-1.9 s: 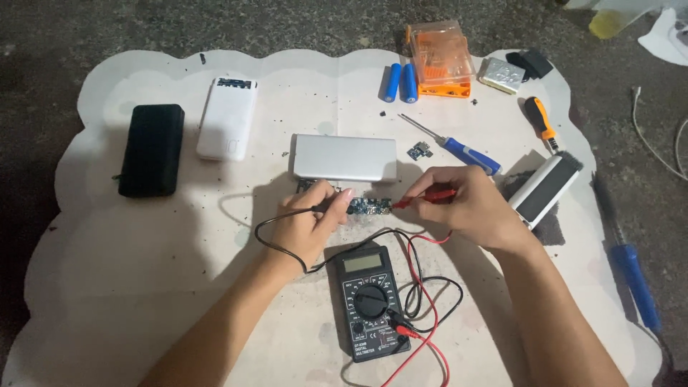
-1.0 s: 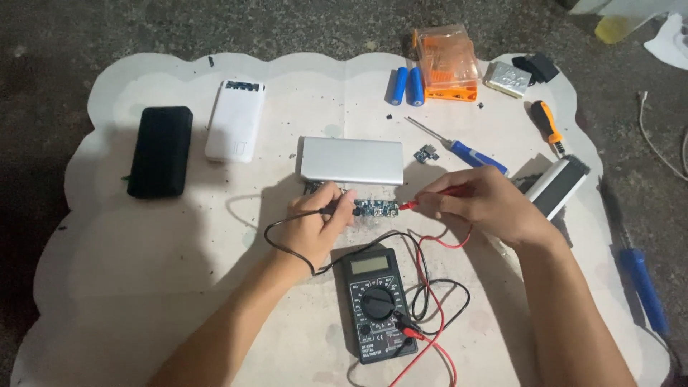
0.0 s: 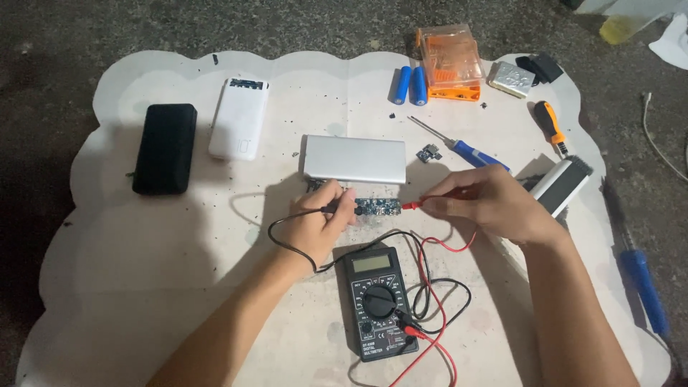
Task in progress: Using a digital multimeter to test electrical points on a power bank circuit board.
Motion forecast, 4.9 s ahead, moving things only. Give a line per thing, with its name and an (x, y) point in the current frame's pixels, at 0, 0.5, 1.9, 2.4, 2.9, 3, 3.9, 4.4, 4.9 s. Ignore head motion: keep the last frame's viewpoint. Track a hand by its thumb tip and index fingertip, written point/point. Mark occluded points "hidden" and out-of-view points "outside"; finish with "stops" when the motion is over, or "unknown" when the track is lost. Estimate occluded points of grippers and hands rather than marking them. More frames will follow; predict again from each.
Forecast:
red multimeter probe: (435, 199) (433, 195) (429, 186) (430, 187) (430, 185) (428, 185) (423, 189) (426, 195) (428, 191)
black multimeter probe: (340, 207) (339, 208) (341, 208) (341, 208) (339, 207) (338, 209) (330, 201) (321, 194) (326, 198)
left hand: (354, 194)/(343, 215) (357, 194)/(344, 217) (358, 193)/(346, 216) (357, 194)/(345, 215) (356, 193)/(344, 216) (357, 193)/(345, 217) (347, 186)/(342, 208) (333, 178)/(331, 198) (342, 183)/(333, 204)
right hand: (426, 212)/(421, 201) (426, 209)/(415, 194) (423, 174)/(423, 191) (423, 180)/(417, 192) (415, 178)/(414, 191) (412, 181)/(412, 191) stops

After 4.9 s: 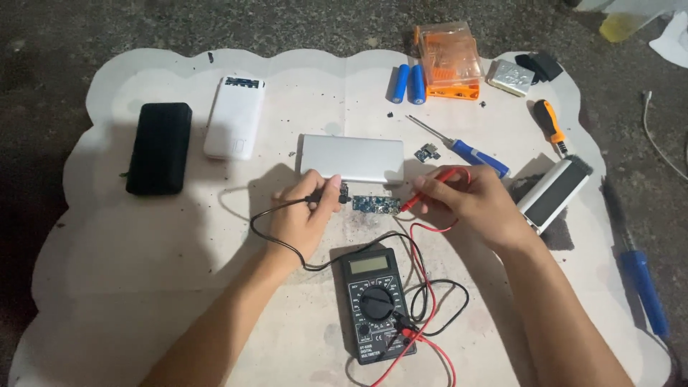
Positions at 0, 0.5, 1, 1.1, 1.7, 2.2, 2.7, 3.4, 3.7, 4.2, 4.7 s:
left hand: (339, 181)/(331, 202) (339, 181)/(331, 202) (337, 181)/(328, 205) (339, 181)/(328, 206) (326, 175)/(324, 199) (339, 182)/(328, 205) (337, 183)/(327, 206) (333, 182)/(324, 203) (338, 182)/(329, 207) (339, 187)/(332, 213) (341, 189)/(332, 215)
right hand: (412, 185)/(411, 196) (420, 184)/(421, 195) (425, 180)/(423, 192) (422, 179)/(421, 190) (428, 174)/(425, 187) (421, 177)/(421, 186) (420, 177)/(419, 187) (419, 173)/(417, 184) (417, 179)/(413, 191) (409, 189)/(405, 202) (411, 184)/(410, 197)

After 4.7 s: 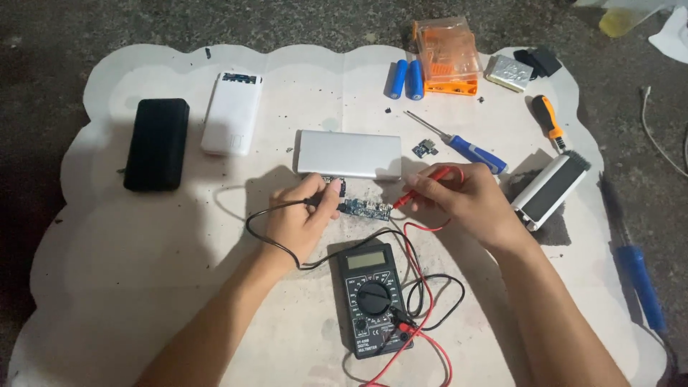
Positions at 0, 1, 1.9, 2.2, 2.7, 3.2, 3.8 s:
red multimeter probe: (419, 189) (412, 191) (410, 191) (409, 193) (403, 199) (400, 188) (401, 186)
right hand: (407, 181)/(406, 194) (394, 192)/(391, 200) (393, 191)/(389, 197) (392, 196)/(387, 201) (387, 197)/(389, 198) (386, 188)/(385, 202) (392, 178)/(388, 198)

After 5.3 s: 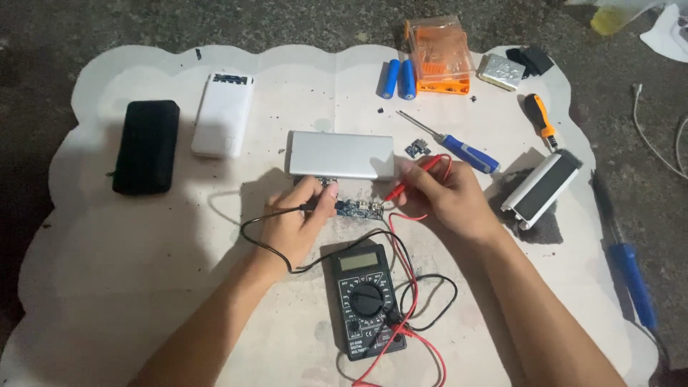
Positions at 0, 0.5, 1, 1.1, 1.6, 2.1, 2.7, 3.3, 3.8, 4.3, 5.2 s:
red multimeter probe: (411, 180) (411, 185) (425, 181) (407, 190) (408, 190) (422, 207) stops
black multimeter probe: (317, 206) (327, 209) (307, 196) (312, 194) (320, 202) (316, 201) (315, 201) (322, 206) (326, 209) stops
left hand: (335, 190)/(324, 212) (343, 193)/(330, 215) (326, 181)/(319, 206) (328, 182)/(321, 205) (333, 187)/(323, 208) (331, 189)/(320, 208) (332, 189)/(325, 211) (339, 191)/(330, 212) (346, 198)/(336, 216) stops
right hand: (402, 166)/(398, 186) (395, 183)/(397, 199) (416, 166)/(411, 188) (391, 187)/(395, 203) (389, 184)/(388, 202) (402, 207)/(401, 201) (398, 211)/(394, 204) (392, 209)/(391, 201) (395, 207)/(393, 200) (393, 209)/(390, 202) (398, 207)/(395, 201)

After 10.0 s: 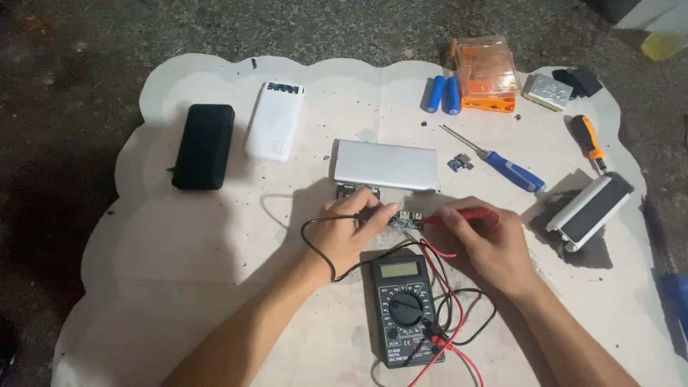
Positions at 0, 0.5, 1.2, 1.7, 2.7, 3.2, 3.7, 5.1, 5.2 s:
red multimeter probe: (453, 216) (450, 205) (448, 207) (451, 205) (460, 200) (456, 202) (451, 209) stops
black multimeter probe: (372, 214) (362, 206) (359, 209) (362, 211) (370, 214) (368, 215) (370, 216) (379, 227) (379, 230)
left hand: (394, 209)/(377, 221) (384, 199)/(371, 215) (382, 197)/(370, 214) (384, 199)/(372, 218) (388, 205)/(376, 221) (388, 206)/(378, 221) (387, 206)/(377, 223) (396, 219)/(385, 231) (398, 222)/(384, 232)
right hand: (440, 210)/(434, 210) (441, 191)/(433, 207) (437, 196)/(433, 208) (439, 194)/(433, 205) (451, 187)/(443, 201) (447, 188)/(440, 202) (439, 199)/(433, 213) stops

